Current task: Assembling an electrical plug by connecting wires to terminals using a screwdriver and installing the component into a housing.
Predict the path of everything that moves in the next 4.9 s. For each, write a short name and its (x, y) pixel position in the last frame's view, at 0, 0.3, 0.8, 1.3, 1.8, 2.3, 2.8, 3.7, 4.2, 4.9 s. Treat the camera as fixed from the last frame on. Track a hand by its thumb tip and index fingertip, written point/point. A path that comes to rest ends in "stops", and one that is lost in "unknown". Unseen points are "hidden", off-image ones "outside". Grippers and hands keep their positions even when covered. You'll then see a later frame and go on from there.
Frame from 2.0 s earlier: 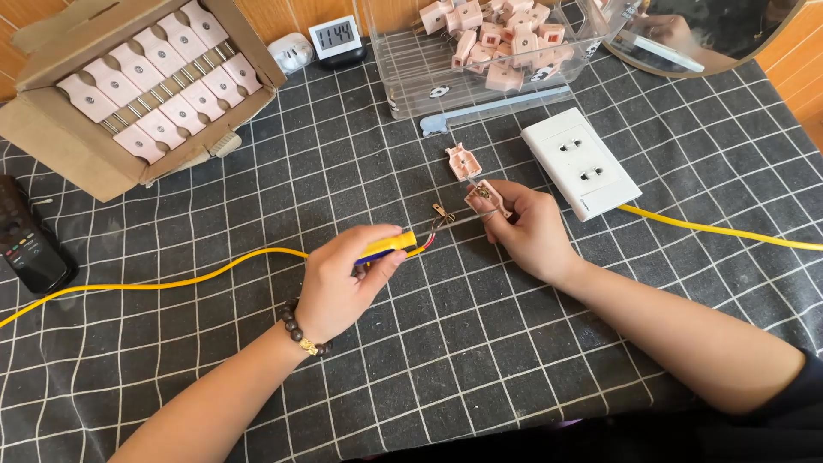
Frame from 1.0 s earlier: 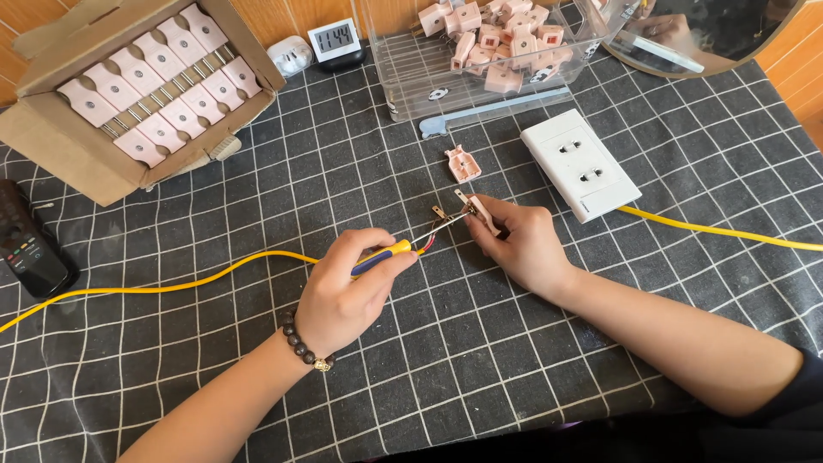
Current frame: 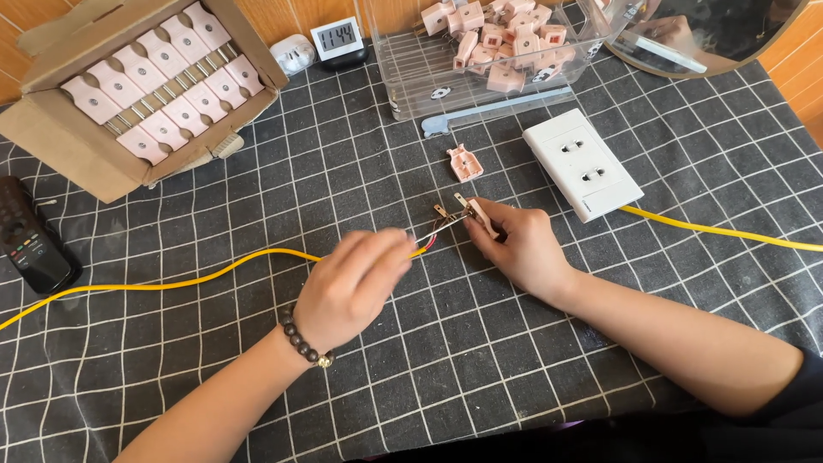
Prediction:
yellow and blue screwdriver: (411, 242) (404, 249) (401, 241) (406, 267) (395, 260) (421, 311) (422, 313) (388, 292) (385, 311) (387, 320)
pink plug body with prongs: (482, 217) (482, 217) (486, 202) (487, 209) (487, 225) (492, 215) (472, 234) (470, 244) (458, 270) (453, 284)
brass plug prong terminal: (442, 212) (442, 212) (442, 212) (442, 212) hidden hidden hidden (420, 263) (433, 270) (437, 279)
left hand: (403, 259)/(422, 248) (401, 260)/(415, 255) (401, 251)/(405, 224) (399, 262)/(398, 254) (405, 256)/(413, 219) (421, 289)/(440, 288) (420, 292)/(435, 289) (410, 267)/(410, 264) (411, 268)/(424, 265) (418, 281)/(432, 278)
right hand: (473, 222)/(472, 204) (474, 222)/(472, 206) (480, 206)/(474, 211) (493, 198)/(470, 215) (500, 215)/(468, 235) (494, 202)/(471, 223) (466, 224)/(457, 246) (464, 223)/(454, 255) (449, 255)/(446, 289) (443, 282)/(445, 304)

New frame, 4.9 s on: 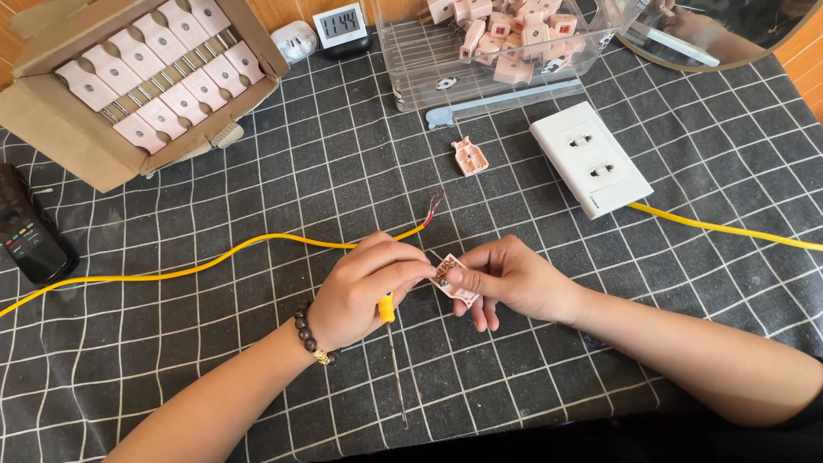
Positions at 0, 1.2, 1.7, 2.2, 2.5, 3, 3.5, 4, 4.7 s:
yellow and blue screwdriver: (387, 315) (391, 215) (402, 243) (409, 243) (407, 244) (408, 242) (404, 240) (397, 241) (397, 239)
pink plug body with prongs: (455, 279) (497, 196) (491, 203) (487, 207) (484, 209) stops
brass plug prong terminal: (438, 274) (491, 180) (483, 189) (478, 197) (476, 198) stops
left hand: (420, 275)/(433, 273) (379, 229)/(392, 199) (398, 254)/(404, 235) (412, 262)/(420, 238) (411, 263)/(416, 233) (403, 255)/(422, 248) (396, 249)/(403, 235) (385, 235)/(397, 234) (383, 247)/(406, 239)
right hand: (445, 277)/(446, 299) (490, 193)/(479, 188) (484, 206)/(478, 191) (476, 215)/(476, 198) (474, 213)/(473, 204) (475, 211)/(474, 211) (476, 213)/(475, 225) stops

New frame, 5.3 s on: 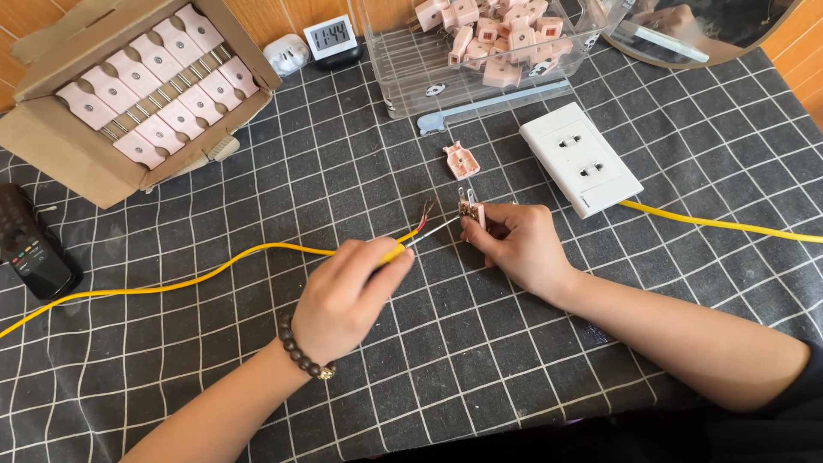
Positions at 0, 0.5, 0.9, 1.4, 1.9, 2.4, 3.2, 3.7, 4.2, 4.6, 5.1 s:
yellow and blue screwdriver: (397, 250) (408, 250) (415, 245) (408, 247) (385, 240) (356, 236) stops
pink plug body with prongs: (473, 216) (475, 216) (475, 215) (478, 207) (468, 192) (460, 241) (460, 246) (456, 250) (456, 250) (449, 252) (442, 263)
pink plug cover half: (460, 161) (460, 161) (460, 161) (460, 161) (457, 162) (430, 261) (415, 242) (426, 250) (423, 260) (430, 267) (436, 268)
brass plug prong terminal: (463, 202) (465, 201) (465, 202) hidden hidden hidden (448, 231) (445, 235) (446, 236) hidden hidden
left hand: (396, 260)/(411, 259) (397, 261)/(409, 247) (416, 279)/(414, 235) (397, 259)/(415, 249) (382, 247)/(389, 236) (406, 262)/(411, 255) (401, 245)/(414, 234) (411, 262)/(414, 235) (426, 280)/(424, 235) (434, 289)/(432, 242) (436, 286)/(438, 247)
right hand: (465, 221)/(467, 231) (466, 221)/(469, 230) (465, 218)/(467, 225) (466, 216)/(465, 225) (466, 203)/(454, 169) (458, 248)/(437, 240) (452, 240)/(427, 242) (447, 246)/(431, 258) (444, 242)/(427, 256) (440, 255)/(421, 251) (450, 248)/(417, 261)

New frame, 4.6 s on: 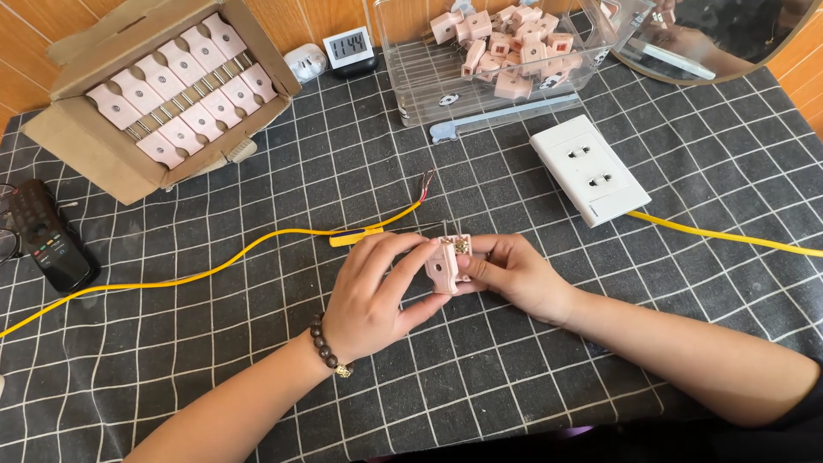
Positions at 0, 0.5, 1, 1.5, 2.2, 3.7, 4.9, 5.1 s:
yellow and blue screwdriver: (375, 231) (375, 231) (375, 231) (377, 234) (382, 218) (403, 250) (400, 247) (405, 254)
pink plug body with prongs: (459, 253) (452, 264) (462, 256) (497, 203) (485, 209) stops
pink plug cover half: (440, 268) (446, 269) (460, 258) (495, 207) (483, 213) (473, 216) (484, 208) (483, 211)
left hand: (444, 289)/(444, 242) (446, 286)/(450, 248) (452, 298)/(447, 244) (364, 248)/(379, 220) (383, 234)/(373, 210) (406, 265)/(406, 230) (399, 256)/(404, 238) (402, 259)/(408, 249)
right hand: (450, 256)/(431, 252) (460, 250)/(427, 262) (454, 259)/(439, 259) (495, 200)/(475, 199) (474, 223)/(464, 204) (471, 233)/(474, 206) (482, 214)/(468, 202) (478, 219)/(464, 207)

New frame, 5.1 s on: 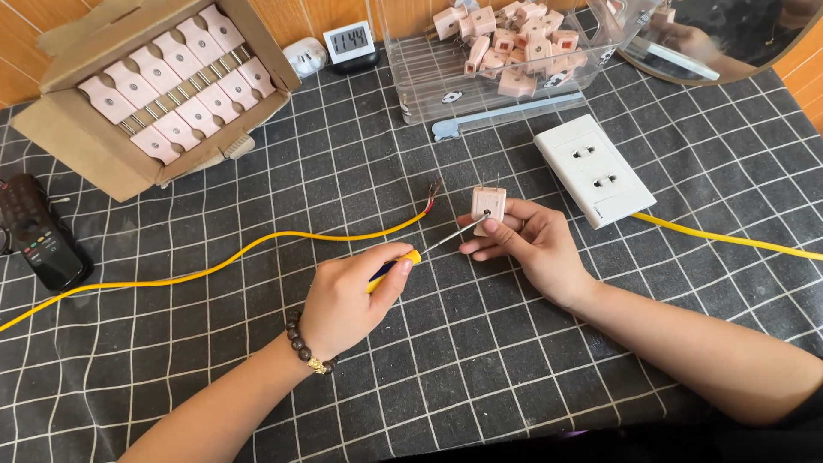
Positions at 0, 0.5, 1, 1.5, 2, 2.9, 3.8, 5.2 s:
yellow and blue screwdriver: (411, 257) (406, 258) (403, 240) (401, 247) (397, 237) (410, 256) (400, 248) (409, 246)
pink plug body with prongs: (489, 208) (489, 210) (574, 140) (603, 117) (579, 129) (489, 209) (484, 212) (484, 213)
pink plug cover half: (487, 212) (484, 215) (572, 143) (599, 119) (575, 131) (487, 214) (479, 218) (477, 216)
white power strip: (593, 170) (593, 170) (593, 170) (617, 145) (627, 133) stops
left hand: (406, 260)/(412, 251) (393, 250)/(404, 276) (403, 250)/(407, 230) (401, 254)/(403, 244) (395, 246)/(402, 231) (405, 259)/(414, 248) (389, 246)/(401, 244) (403, 256)/(417, 251)
right hand: (483, 220)/(468, 207) (481, 233)/(487, 201) (573, 149)/(555, 150) (609, 124)/(584, 121) (589, 133)/(573, 137) (484, 228)/(481, 207) (482, 235)/(480, 205) (481, 231)/(484, 213)

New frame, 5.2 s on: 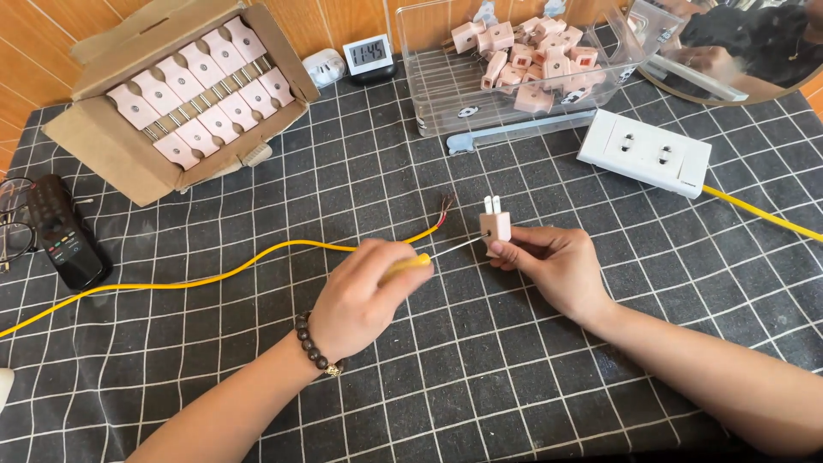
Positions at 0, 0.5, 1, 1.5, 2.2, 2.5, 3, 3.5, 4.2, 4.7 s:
yellow and blue screwdriver: (420, 261) (420, 267) (420, 263) (422, 265) (427, 282) (424, 291) (426, 283) (410, 279) (420, 276) (420, 276)
pink plug body with prongs: (496, 229) (494, 232) (493, 233) (492, 235) (497, 242) (509, 238) (498, 256) (482, 260) hidden hidden
pink plug cover half: (490, 231) (488, 235) (487, 235) (484, 238) (489, 246) (502, 243) (492, 260) (479, 264) hidden hidden
left hand: (414, 270)/(428, 266) (419, 277)/(428, 254) (416, 272)/(431, 258) (418, 275)/(426, 259) (417, 299)/(441, 281) (429, 287)/(463, 282) (413, 292)/(442, 271) (438, 291)/(443, 249) (157, 155)/(157, 151) (173, 130)/(176, 135)
right hand: (493, 247)/(496, 229) (493, 250)/(496, 232) (492, 250)/(495, 232) (490, 255)/(492, 236) (495, 264)/(499, 242) (510, 263)/(520, 236) (498, 278)/(504, 264) (490, 278)/(485, 252) (477, 318)/(456, 288) (480, 315)/(465, 297)

